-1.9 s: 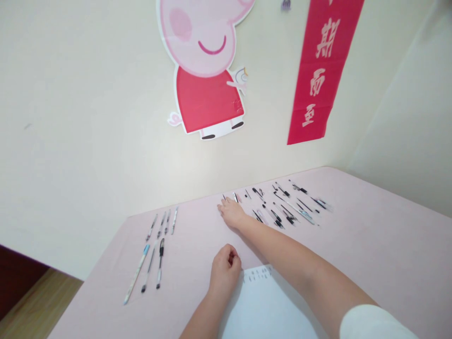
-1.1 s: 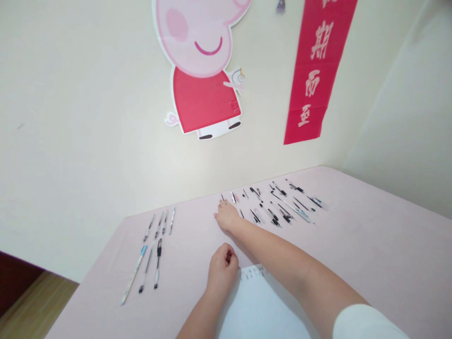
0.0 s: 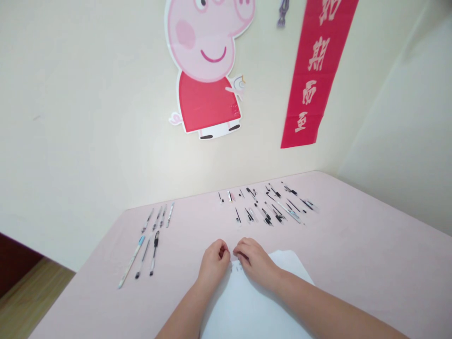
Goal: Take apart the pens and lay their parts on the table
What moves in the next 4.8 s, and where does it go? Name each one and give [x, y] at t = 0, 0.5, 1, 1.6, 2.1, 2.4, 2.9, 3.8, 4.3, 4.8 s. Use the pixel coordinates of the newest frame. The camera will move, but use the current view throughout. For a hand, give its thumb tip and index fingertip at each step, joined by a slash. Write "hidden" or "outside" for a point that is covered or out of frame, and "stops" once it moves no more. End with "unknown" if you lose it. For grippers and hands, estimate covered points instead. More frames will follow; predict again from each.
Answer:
white pen barrel: [170, 216] [170, 216] [170, 216] [173, 213] [190, 221] [224, 228] [233, 241] [230, 255] stops
light blue pen cap: [172, 207] [172, 207] [172, 207] [173, 207] [195, 213] [233, 213] [246, 228] [237, 250] stops
left hand: [225, 253]/[228, 254] [224, 249]/[227, 248] [186, 232]/[184, 226] [179, 225]/[176, 226] [183, 229]/[186, 228] [221, 241]/[214, 239] [228, 251]/[230, 248] [233, 257]/[235, 255] [231, 256]/[235, 258] [230, 255]/[234, 251]
right hand: [241, 255]/[233, 257] [241, 255]/[233, 257] [242, 256]/[234, 257] [242, 255]/[234, 257] [242, 256]/[234, 259] [241, 259]/[232, 261] [245, 238]/[244, 231] [238, 253]/[231, 250] [241, 254]/[235, 252] [242, 252]/[236, 251]

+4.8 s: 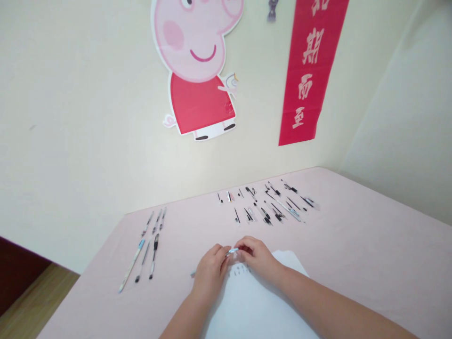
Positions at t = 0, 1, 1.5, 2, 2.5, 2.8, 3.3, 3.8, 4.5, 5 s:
left hand: [228, 257]/[233, 252] [227, 255]/[231, 255] [226, 256]/[230, 253] [227, 258]/[231, 261] [232, 259]/[235, 259] [231, 259]/[234, 266] [233, 260]/[235, 261] stops
right hand: [241, 253]/[234, 253] [246, 250]/[243, 250] [246, 250]/[241, 247] [242, 252]/[236, 247] [237, 256]/[236, 258] [237, 255]/[237, 261] [239, 255]/[237, 258] [237, 256]/[237, 254] [238, 253]/[238, 259] [237, 253]/[237, 258]

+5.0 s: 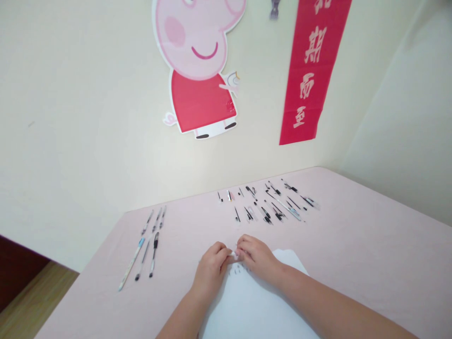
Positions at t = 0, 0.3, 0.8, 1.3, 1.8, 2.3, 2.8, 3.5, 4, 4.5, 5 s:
white pen barrel: [231, 253] [232, 254] [231, 254] [231, 254] [227, 249] [226, 246] [231, 250] [223, 247] [228, 240] [241, 238] [225, 233]
black ink refill: hidden hidden hidden hidden hidden hidden hidden [252, 228] [245, 240] [246, 243] [228, 234]
left hand: [230, 256]/[234, 259] [231, 257]/[235, 259] [230, 257]/[234, 259] [229, 256]/[233, 258] [225, 254]/[230, 254] [225, 251]/[229, 250] [229, 255]/[235, 253] [224, 250]/[228, 247] [232, 244]/[233, 236] [249, 242]/[248, 235] [232, 228]/[230, 227]
right hand: [237, 252]/[237, 257] [240, 256]/[236, 253] [239, 255]/[237, 254] [240, 254]/[236, 255] [243, 248]/[240, 247] [244, 247]/[236, 245] [237, 247]/[235, 249] [260, 219]/[262, 223] [250, 225]/[251, 230] [247, 229]/[247, 233] [245, 233]/[241, 230]

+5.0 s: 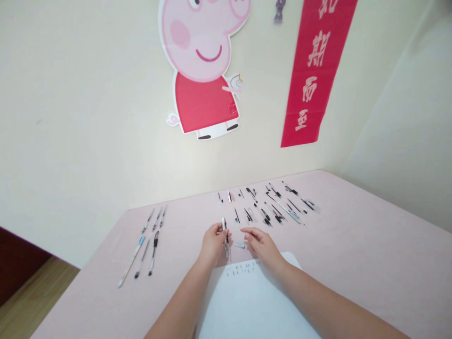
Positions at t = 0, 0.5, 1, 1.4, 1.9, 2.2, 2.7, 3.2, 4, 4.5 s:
white pen barrel: [225, 234] [221, 220] [222, 219] stops
light blue pen cap: [240, 246] [240, 246] [239, 246] [240, 246] [230, 228] [229, 223] [227, 217] [226, 220] [226, 226] [226, 222]
black ink refill: [227, 234] [223, 219] stops
left hand: [232, 228]/[229, 227] [223, 221]/[224, 220] [225, 220]/[225, 219] [227, 235]/[222, 220] [226, 239]/[226, 222] stops
right hand: [244, 234]/[240, 231] [245, 242]/[238, 236] [245, 249]/[238, 243] [246, 248]/[239, 245] [236, 230]/[233, 230] [229, 218]/[228, 219] [231, 216]/[226, 214] [227, 222]/[227, 225] [233, 234]/[229, 233] [229, 231]/[226, 229]

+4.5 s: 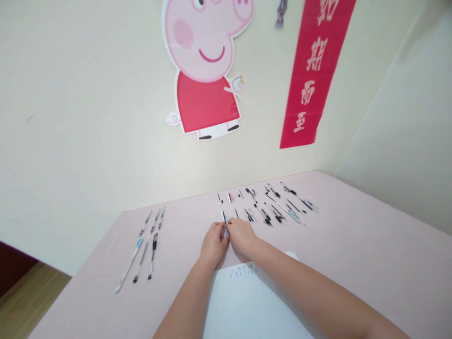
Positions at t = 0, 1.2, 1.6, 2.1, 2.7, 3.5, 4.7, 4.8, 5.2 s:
clear pen with black grip: [153, 256] [153, 256] [153, 256] [153, 256] [153, 256] [158, 242] [219, 245] [227, 245] [228, 250]
left hand: [226, 237]/[228, 224] [228, 244]/[232, 240] [226, 252]/[232, 251] [222, 248]/[226, 243] [225, 248]/[227, 245] [160, 244]/[159, 240] [220, 245]/[221, 234] [228, 249]/[231, 238] [234, 252]/[237, 244]
right hand: [231, 231]/[228, 230] [236, 259]/[232, 258] [232, 257]/[233, 259] [240, 265]/[241, 262] [245, 265]/[241, 262] [243, 254]/[241, 258] [239, 243]/[240, 248] [240, 235]/[238, 234] [238, 237]/[242, 243]

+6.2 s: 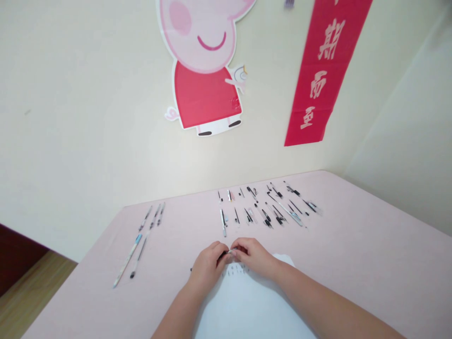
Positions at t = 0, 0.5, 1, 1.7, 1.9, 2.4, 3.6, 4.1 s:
left hand: [229, 254]/[229, 258] [228, 255]/[231, 257] [229, 255]/[230, 257] [227, 256]/[230, 259] [227, 255]/[231, 255] [225, 254]/[228, 249] [221, 252]/[225, 253] [230, 257]/[231, 255]

